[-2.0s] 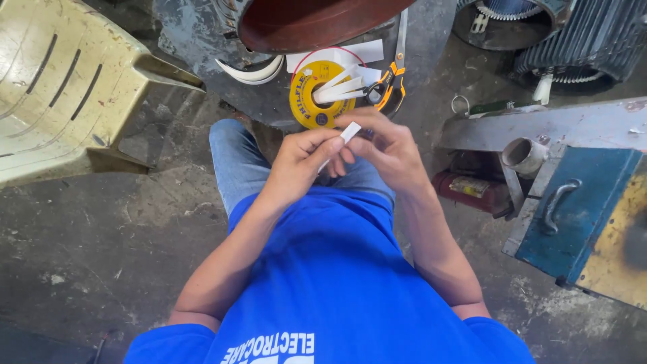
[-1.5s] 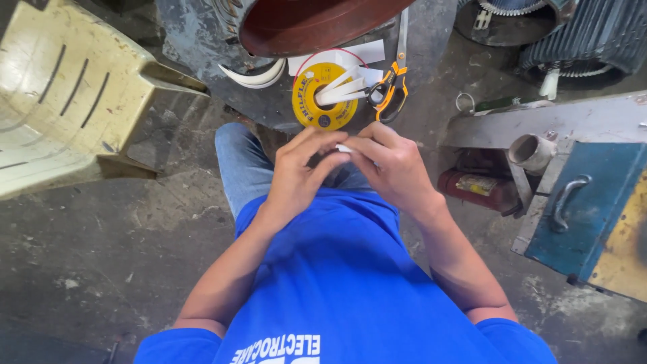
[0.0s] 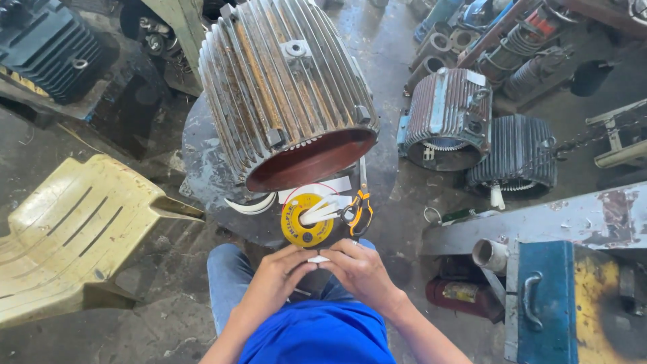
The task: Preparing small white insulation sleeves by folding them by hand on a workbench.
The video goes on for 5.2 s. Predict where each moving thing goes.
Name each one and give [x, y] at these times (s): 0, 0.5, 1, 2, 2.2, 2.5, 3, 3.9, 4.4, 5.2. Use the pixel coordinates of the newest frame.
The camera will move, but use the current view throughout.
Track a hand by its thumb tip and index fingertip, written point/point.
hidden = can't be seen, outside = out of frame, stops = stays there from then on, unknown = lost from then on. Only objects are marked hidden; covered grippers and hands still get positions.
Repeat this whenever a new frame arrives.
white insulation paper strip: [317, 260] [318, 247] [316, 253] [318, 246] [316, 246] [320, 247] [315, 250] [328, 247] stops
left hand: [316, 267]/[320, 254] [309, 248]/[316, 242] [316, 262]/[318, 253] [311, 248]/[308, 254] [319, 250]/[320, 242] [317, 249]/[320, 250] [311, 253]/[311, 254] [320, 249]/[318, 250] [326, 249]/[325, 250] [326, 252]/[326, 250]
right hand: [320, 263]/[323, 252] [321, 244]/[321, 246] [320, 254]/[318, 252] [321, 251]/[323, 240] [325, 246]/[323, 243] [324, 248]/[322, 246] [324, 251]/[323, 250] [334, 249]/[332, 241] [334, 252]/[332, 248] [332, 250]/[329, 242]

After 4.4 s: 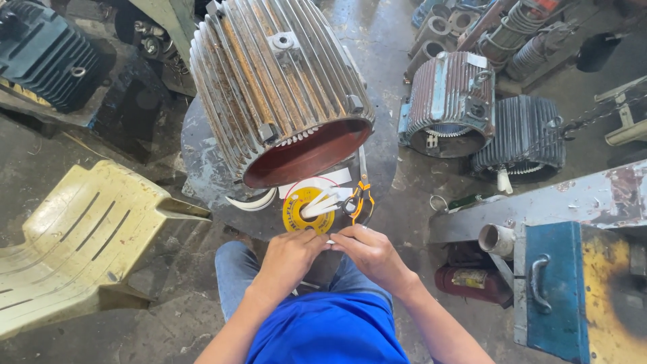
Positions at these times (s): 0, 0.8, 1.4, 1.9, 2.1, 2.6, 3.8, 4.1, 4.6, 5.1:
white insulation paper strip: [330, 242] [331, 242] [329, 243] [325, 239] [328, 240] [327, 246] [329, 246] [328, 245] [349, 196] [320, 211]
left hand: [327, 243]/[326, 243] [326, 246]/[327, 243] [325, 244]/[326, 248] [325, 242]/[327, 243] [324, 243]/[327, 243] [325, 247]/[326, 250] [329, 247]/[331, 250] [327, 246]/[329, 247] [283, 222]/[274, 203] [267, 219]/[260, 206]
right hand: [334, 245]/[332, 241] [332, 243]/[329, 235] [333, 241]/[330, 242] [332, 238]/[329, 237] [331, 242]/[329, 237] [330, 246]/[327, 245] [333, 245]/[331, 245] [333, 248]/[328, 240] [373, 199]/[374, 194] [338, 204]/[339, 205]

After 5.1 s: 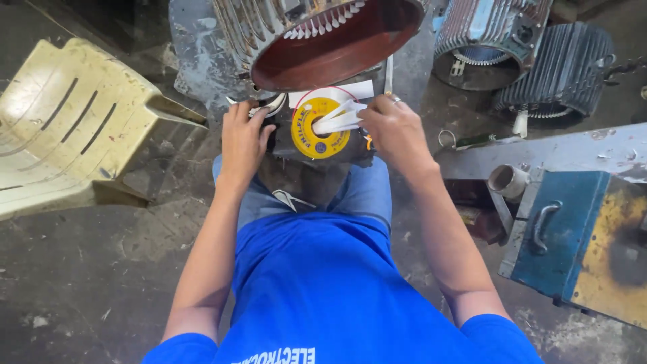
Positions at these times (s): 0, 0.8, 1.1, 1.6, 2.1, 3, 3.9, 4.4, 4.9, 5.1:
white insulation paper strip: hidden [266, 105] [325, 160] [333, 180] [335, 180] [338, 176] stops
left hand: [274, 128]/[268, 111] [275, 118]/[267, 121] [324, 170]/[320, 167] [321, 171]/[317, 165] [335, 184]/[336, 177] [339, 182]/[340, 173] [340, 175]/[344, 176] [337, 174]/[340, 166] [341, 179]/[345, 173] [343, 178]/[348, 173]
right hand: [361, 119]/[362, 120] [382, 142]/[389, 117] [328, 165]/[324, 158] [336, 186]/[332, 166] [341, 186]/[343, 177] [342, 179]/[340, 175] [343, 176]/[342, 176] [346, 173]/[342, 174] [342, 181]/[339, 176] [343, 179]/[340, 176]

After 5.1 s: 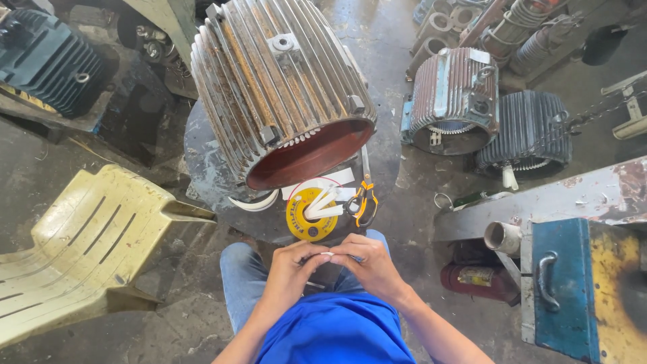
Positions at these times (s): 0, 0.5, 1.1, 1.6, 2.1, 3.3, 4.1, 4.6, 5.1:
left hand: [330, 256]/[334, 252] [328, 255]/[330, 254] [324, 249]/[325, 248] [328, 251]/[332, 253] [331, 256]/[335, 253] [331, 257]/[337, 259] [328, 262]/[332, 265] [329, 263]/[334, 253] [330, 261]/[332, 257]

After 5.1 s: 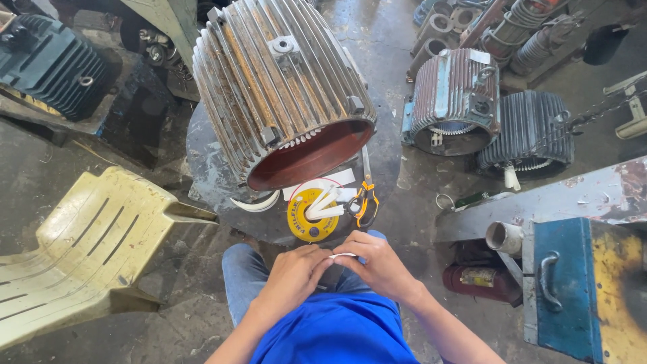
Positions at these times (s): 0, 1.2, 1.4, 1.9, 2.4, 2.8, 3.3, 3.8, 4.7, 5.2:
white insulation paper strip: [337, 256] [334, 255] [337, 254] [335, 252] [336, 243] [334, 226] [341, 236] [338, 255] [341, 260] [337, 260]
left hand: [330, 260]/[333, 256] [333, 258]/[334, 261] [332, 256]/[332, 263] [332, 256]/[335, 254] [335, 246]/[341, 247] [330, 230]/[337, 225] [338, 240]/[341, 236] [337, 262]/[337, 259] [334, 266]/[330, 273] [332, 263]/[330, 268]
right hand: [333, 261]/[332, 256] [335, 256]/[335, 256] [334, 260]/[337, 255] [340, 250]/[341, 254] [338, 242]/[338, 243] [359, 221]/[355, 211] [339, 238]/[338, 231] [343, 257]/[338, 253] [343, 261]/[343, 262] [342, 261]/[344, 259]

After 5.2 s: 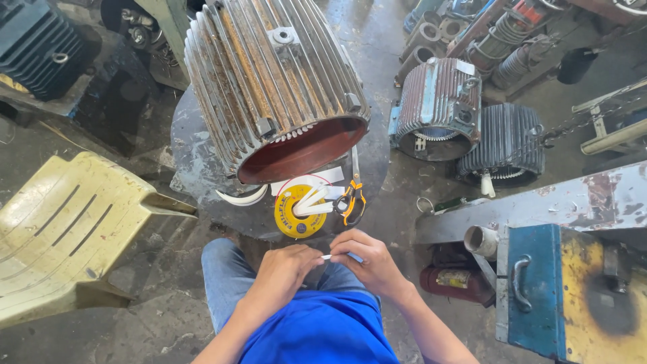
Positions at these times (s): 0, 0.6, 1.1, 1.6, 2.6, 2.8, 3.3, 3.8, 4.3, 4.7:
white insulation paper strip: [327, 257] [328, 257] [325, 257] [329, 257] [329, 258] [325, 262] [334, 243] [334, 227] [324, 236] [321, 236]
left hand: [321, 259]/[319, 265] [319, 259]/[317, 264] [321, 260]/[320, 259] [325, 259]/[323, 264] [326, 263]/[328, 261] [323, 271]/[329, 258] [327, 248]/[336, 252] [324, 232]/[330, 229] [318, 239]/[323, 226] [315, 239]/[321, 234]
right hand: [332, 257]/[334, 255] [335, 257]/[336, 255] [328, 259]/[330, 257] [332, 258]/[334, 255] [332, 259]/[332, 257] [332, 261]/[335, 257] [340, 248]/[342, 245] [331, 236]/[332, 222] [323, 240]/[325, 230] [326, 238]/[323, 236]

